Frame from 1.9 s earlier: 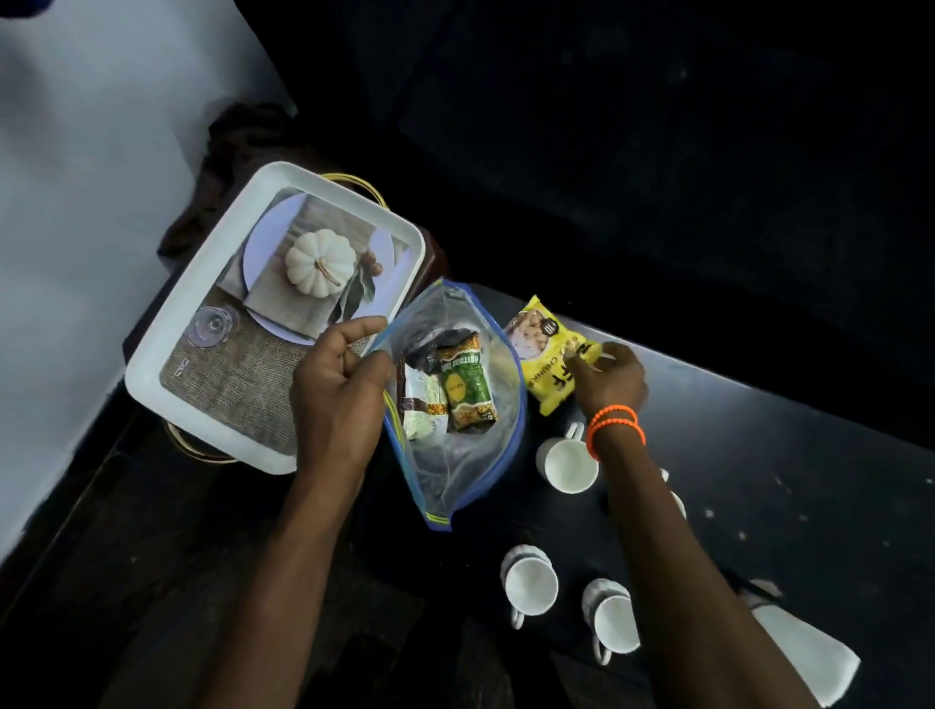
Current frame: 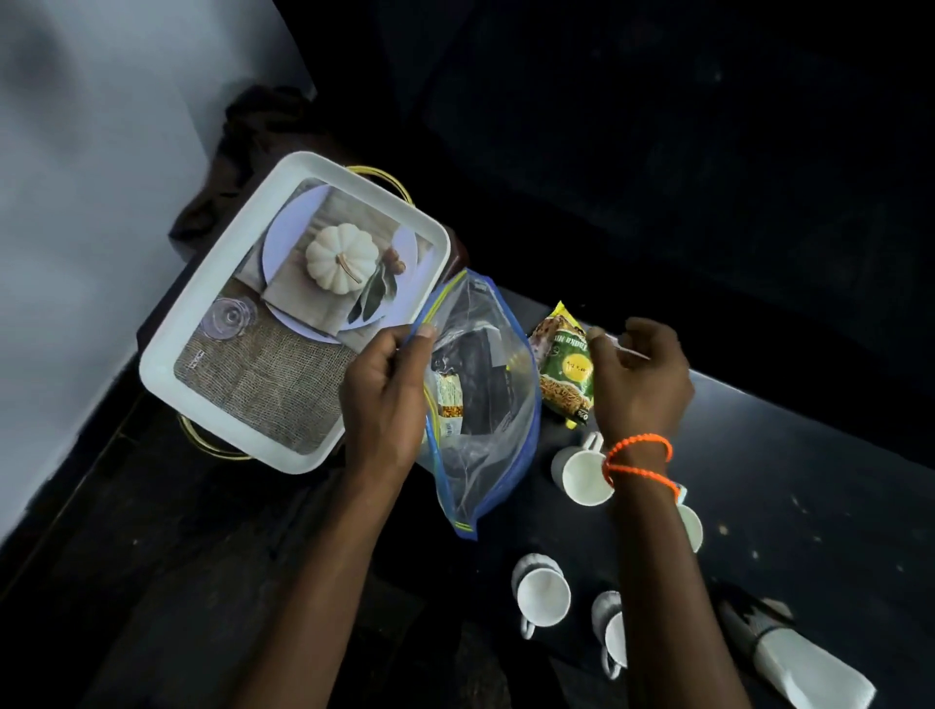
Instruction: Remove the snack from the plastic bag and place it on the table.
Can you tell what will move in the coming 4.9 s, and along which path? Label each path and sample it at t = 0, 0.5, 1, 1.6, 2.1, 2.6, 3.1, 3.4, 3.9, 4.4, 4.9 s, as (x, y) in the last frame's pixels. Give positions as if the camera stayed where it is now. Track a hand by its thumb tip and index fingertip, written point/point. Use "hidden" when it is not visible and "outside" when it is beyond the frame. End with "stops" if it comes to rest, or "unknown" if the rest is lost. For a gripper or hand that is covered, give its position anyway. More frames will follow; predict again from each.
clear zip bag with blue seal: (479, 402) (487, 402) (465, 379) (418, 452) (429, 458) (497, 474) (596, 373) (634, 392) (842, 506) (914, 659) outside
maroon snack mixture packet: (450, 398) (446, 398) (442, 399) (569, 370) (510, 412) (503, 414) (498, 415) stops
left hand: (425, 326)/(433, 352) (426, 346)/(438, 358) (408, 347)/(418, 354) (339, 364)/(363, 379) (338, 352)/(351, 376) (503, 384)/(548, 416) (676, 415)/(636, 357) (621, 404)/(642, 374) (838, 486)/(840, 462) (920, 621)/outside outside

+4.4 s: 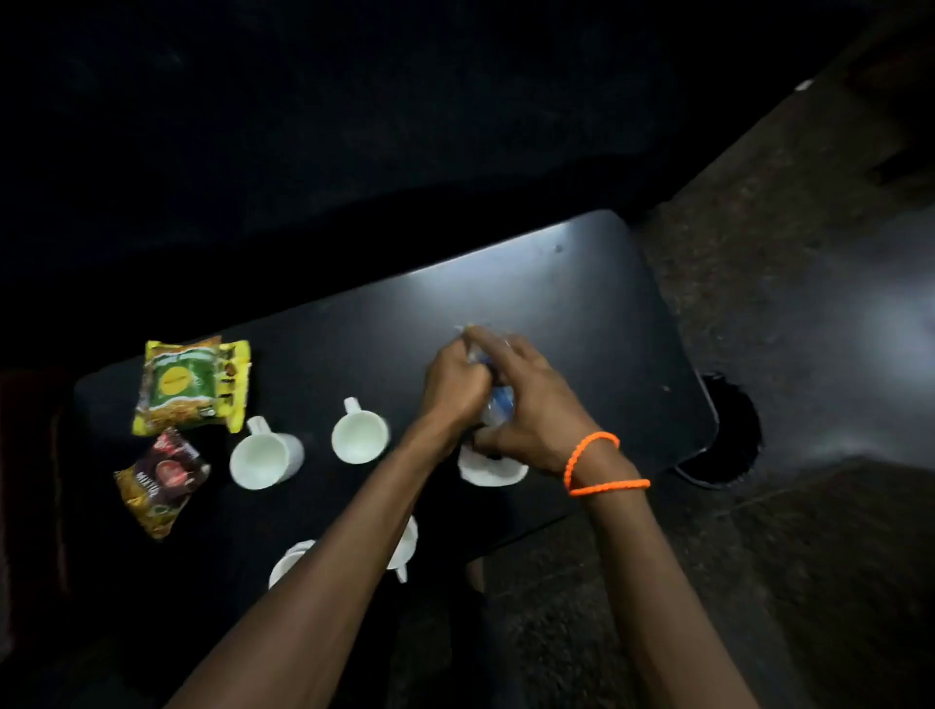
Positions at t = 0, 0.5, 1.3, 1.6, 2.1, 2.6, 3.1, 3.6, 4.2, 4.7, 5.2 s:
clear zip bag with blue seal: (494, 392) (817, 417) hidden hidden hidden hidden hidden hidden hidden hidden hidden
yellow soya chunks packet: (212, 386) (212, 386) (212, 386) (212, 386) (212, 386) (212, 386) (212, 386) (205, 381) (193, 385) stops
green snack packet: (177, 383) (177, 383) (177, 383) (179, 381) (184, 378) (303, 342) (296, 345) stops
maroon snack mixture packet: (161, 481) (161, 481) (161, 481) (161, 481) (161, 481) (161, 481) (161, 481) (161, 481) (161, 481) (161, 481) (129, 449)
left hand: (494, 360)/(506, 354) (655, 377)/(662, 366) (490, 307)/(502, 292) (189, 337)/(190, 323) (157, 374)/(156, 370) (298, 344)/(287, 311) (279, 350)/(274, 319) (195, 400)/(180, 348) (186, 400)/(183, 341) (88, 444)/(54, 446) (81, 432)/(87, 426)
right hand: (478, 431)/(470, 331) (809, 437)/(849, 406) (608, 356)/(652, 320) (387, 327)/(403, 295) (169, 387)/(216, 360) (307, 359)/(331, 321) (307, 344)/(322, 307) (236, 362)/(228, 349) (230, 374)/(213, 358) (145, 432)/(178, 411) (126, 452)/(177, 437)

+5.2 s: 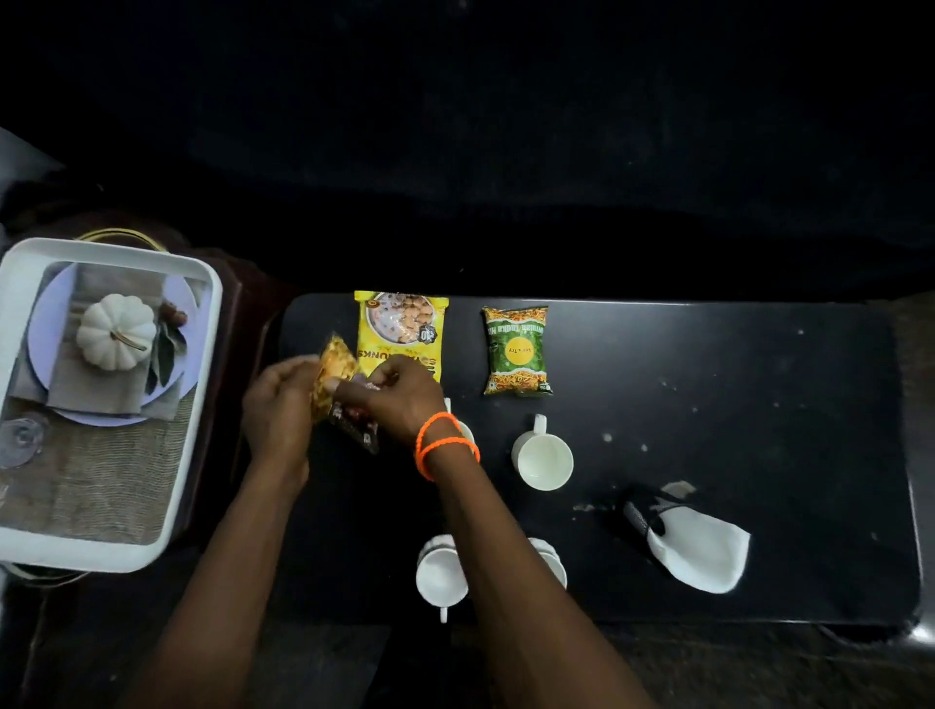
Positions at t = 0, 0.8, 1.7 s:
maroon snack mixture packet: (345, 392) (628, 360) (616, 360)
left hand: (316, 362)/(321, 359) (604, 347)/(621, 313) (591, 368)/(624, 325)
right hand: (341, 393)/(377, 391) (616, 363)/(654, 333) (619, 374)/(633, 338)

